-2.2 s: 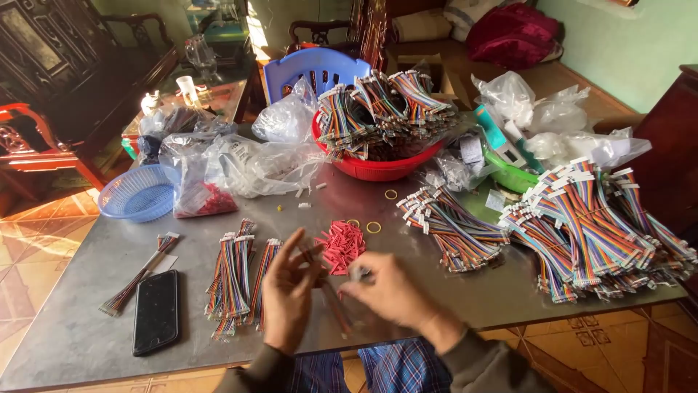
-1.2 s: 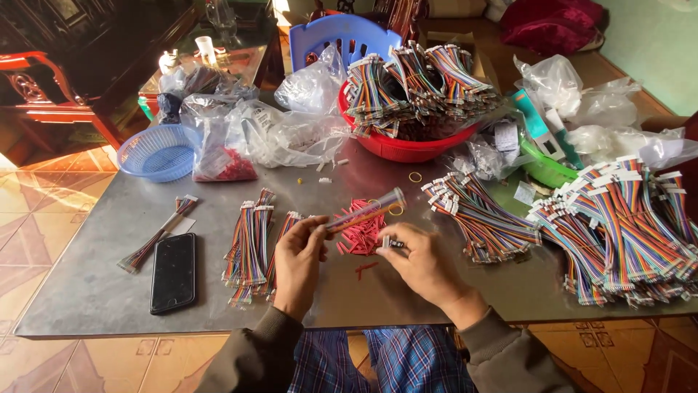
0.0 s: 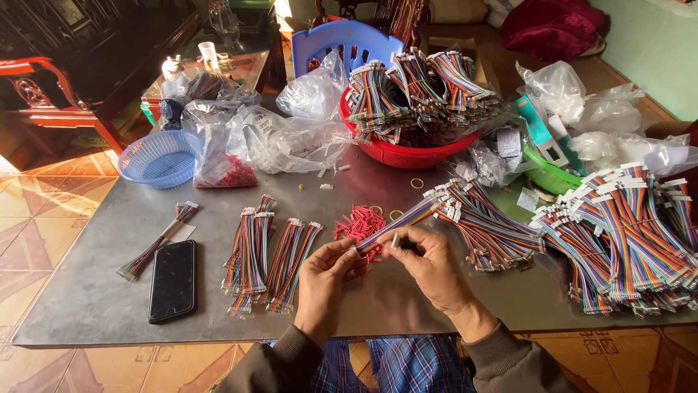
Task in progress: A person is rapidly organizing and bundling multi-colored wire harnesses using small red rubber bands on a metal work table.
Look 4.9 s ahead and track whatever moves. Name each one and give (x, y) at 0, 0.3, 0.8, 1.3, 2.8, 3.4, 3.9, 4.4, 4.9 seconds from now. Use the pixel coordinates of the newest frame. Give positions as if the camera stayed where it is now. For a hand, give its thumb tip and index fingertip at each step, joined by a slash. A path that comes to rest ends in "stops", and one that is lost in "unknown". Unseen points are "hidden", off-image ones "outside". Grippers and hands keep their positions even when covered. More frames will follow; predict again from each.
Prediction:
small black tool with white tip: (405, 243) (393, 255) (388, 261) (388, 262) (378, 261) (382, 261) (385, 262) (499, 221) (407, 247)
rainbow wire harness: (395, 225) (405, 230) (412, 243) (408, 251) (397, 241) (401, 238) (356, 246) hidden hidden
left hand: (354, 251)/(356, 242) (355, 254)/(358, 242) (366, 258)/(368, 249) (366, 258)/(369, 251) (368, 260)/(368, 255) (374, 264)/(376, 261) (363, 255)/(330, 219) (307, 232)/(285, 200) (362, 246)/(368, 237)
right hand: (389, 244)/(377, 243) (380, 256)/(371, 251) (373, 270)/(365, 249) (367, 270)/(370, 258) (379, 264)/(392, 276) (383, 266)/(394, 276) (368, 267)/(370, 274) (487, 227)/(498, 218) (406, 248)/(407, 250)

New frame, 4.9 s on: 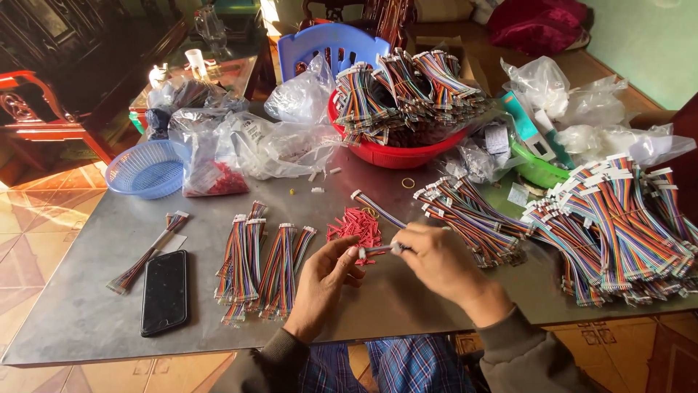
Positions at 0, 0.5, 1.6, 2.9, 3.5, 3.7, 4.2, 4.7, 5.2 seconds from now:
small black tool with white tip: (400, 248) (368, 269) (382, 259) (374, 252) (374, 261) (378, 259) (391, 255) (416, 228) (380, 248)
rainbow wire harness: (382, 250) (363, 210) (398, 235) (397, 235) (393, 243) (391, 243) (357, 249) hidden hidden
rainbow wire harness: (384, 214) (384, 214) (384, 214) (384, 214) (384, 214) (384, 214) (384, 214) (386, 214) (336, 243)
left hand: (355, 249)/(361, 239) (324, 240)/(323, 230) (350, 256)/(352, 243) (351, 259)/(350, 250) (364, 263)/(363, 256) (368, 268)/(368, 261) (336, 247)/(338, 239) (272, 235)/(254, 199) (304, 223)/(317, 219)
right hand: (399, 249)/(400, 251) (357, 276)/(365, 276) (380, 264)/(367, 241) (366, 264)/(369, 260) (377, 266)/(392, 277) (381, 268)/(393, 277) (370, 262)/(388, 272) (409, 238)/(419, 233) (378, 247)/(371, 242)

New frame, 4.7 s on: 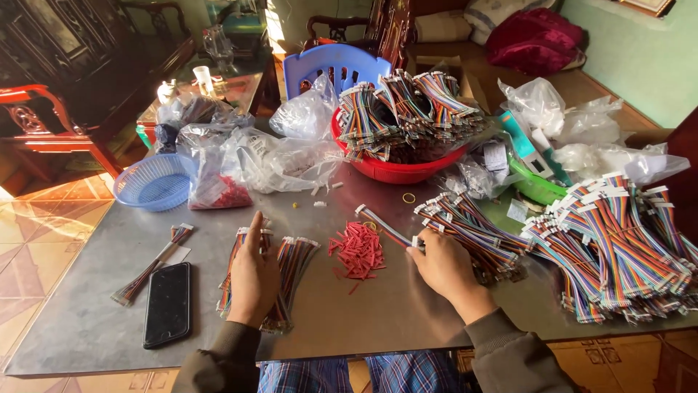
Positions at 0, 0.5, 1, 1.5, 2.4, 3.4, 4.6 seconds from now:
small black tool with white tip: (418, 242) (382, 262) (362, 287) (399, 255) (383, 276) (379, 274) (408, 270)
rainbow wire harness: (388, 228) (339, 257) (321, 231) (354, 227) (404, 265) (408, 261) (376, 272)
left hand: (275, 248)/(259, 212) (308, 237)/(321, 233) (305, 246)/(313, 254) (350, 265)/(343, 257) (363, 274)/(363, 267) (357, 275)/(355, 267) (352, 269)/(353, 261)
right hand: (411, 252)/(421, 248) (381, 261)/(373, 256) (359, 295)/(366, 288) (390, 256)/(378, 255) (373, 284)/(362, 266) (375, 279)/(381, 287) (394, 283)/(415, 278)

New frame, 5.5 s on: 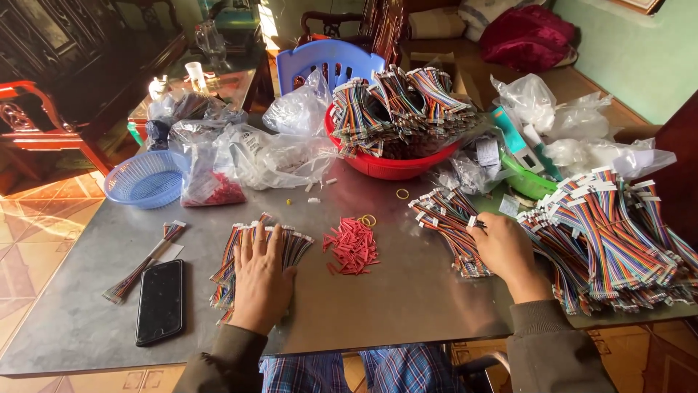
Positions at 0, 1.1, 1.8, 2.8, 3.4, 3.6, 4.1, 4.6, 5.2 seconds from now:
small black tool with white tip: (477, 224) (387, 257) (394, 252) (377, 270) (377, 269) (369, 278) (372, 272) (373, 272) (397, 269)
rainbow wire harness: hidden (360, 234) (383, 240) (397, 262) (394, 261) (392, 262) (395, 260) (394, 254) (366, 268)
left hand: (293, 272)/(278, 226) (320, 262)/(323, 249) (345, 267)/(343, 257) (356, 270)/(357, 265) (355, 270)/(358, 264) (351, 270)/(351, 264) (353, 271)/(352, 264) (360, 274)/(361, 269) (346, 262)/(341, 258)
right hand: (470, 229)/(486, 236) (391, 262)/(390, 257) (375, 255)/(365, 251) (359, 283)/(356, 268) (357, 282)/(361, 271) (358, 281)/(348, 260) (373, 275)/(389, 286) (375, 275)/(391, 287) (385, 278)/(397, 283)

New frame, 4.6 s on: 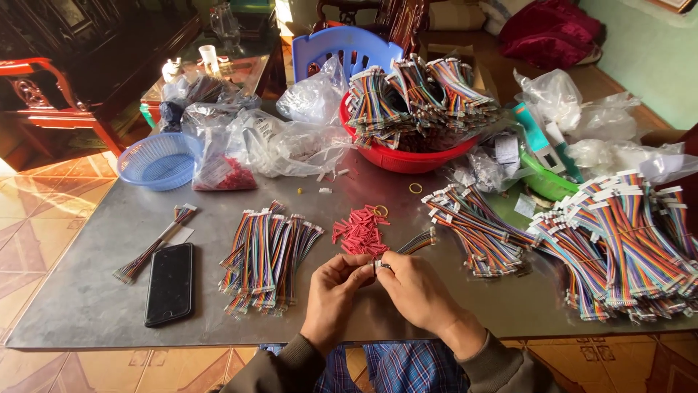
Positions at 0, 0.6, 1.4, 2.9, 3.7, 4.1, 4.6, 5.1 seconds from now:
small black tool with white tip: (383, 265) (408, 264) (488, 223) (400, 249) (383, 264) (379, 271) (379, 265) (376, 261)
rainbow wire harness: (406, 249) (376, 261) hidden hidden hidden hidden hidden hidden
rainbow wire harness: hidden hidden hidden (370, 218) (408, 249) (395, 259) (403, 255) (399, 249)
left hand: (371, 267)/(372, 261) (357, 254)/(352, 249) (305, 236)/(289, 202) (337, 247)/(337, 233) (363, 262)/(364, 254) (359, 264)/(360, 257) (360, 264)/(362, 256) (367, 263)/(367, 254)
right hand: (385, 269)/(401, 281) (396, 273)/(408, 278) (478, 229)/(491, 219) (383, 254)/(378, 250) (370, 273)/(360, 253) (367, 275)/(357, 256) (377, 268)/(390, 278) (374, 266)/(384, 279)

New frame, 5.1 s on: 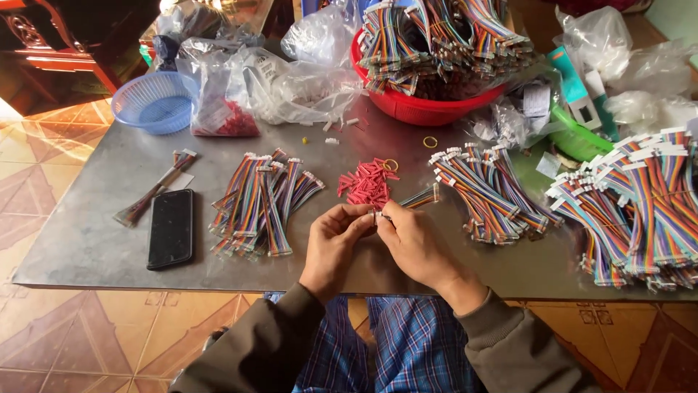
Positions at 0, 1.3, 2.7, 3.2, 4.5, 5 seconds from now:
small black tool with white tip: (383, 215) (490, 175) (398, 213) (409, 206) (390, 221) (385, 219)
rainbow wire harness: hidden hidden (361, 172) (383, 177) (406, 211) (409, 201)
left hand: (373, 216)/(374, 208) (296, 188)/(290, 157) (326, 193)/(322, 180) (349, 204)/(352, 191) (369, 216)/(371, 209) (367, 216)/(368, 208)
right hand: (381, 219)/(391, 234) (471, 189)/(481, 175) (392, 219)/(392, 215) (390, 211)/(383, 203) (371, 228)/(369, 210) (383, 220)/(402, 235)

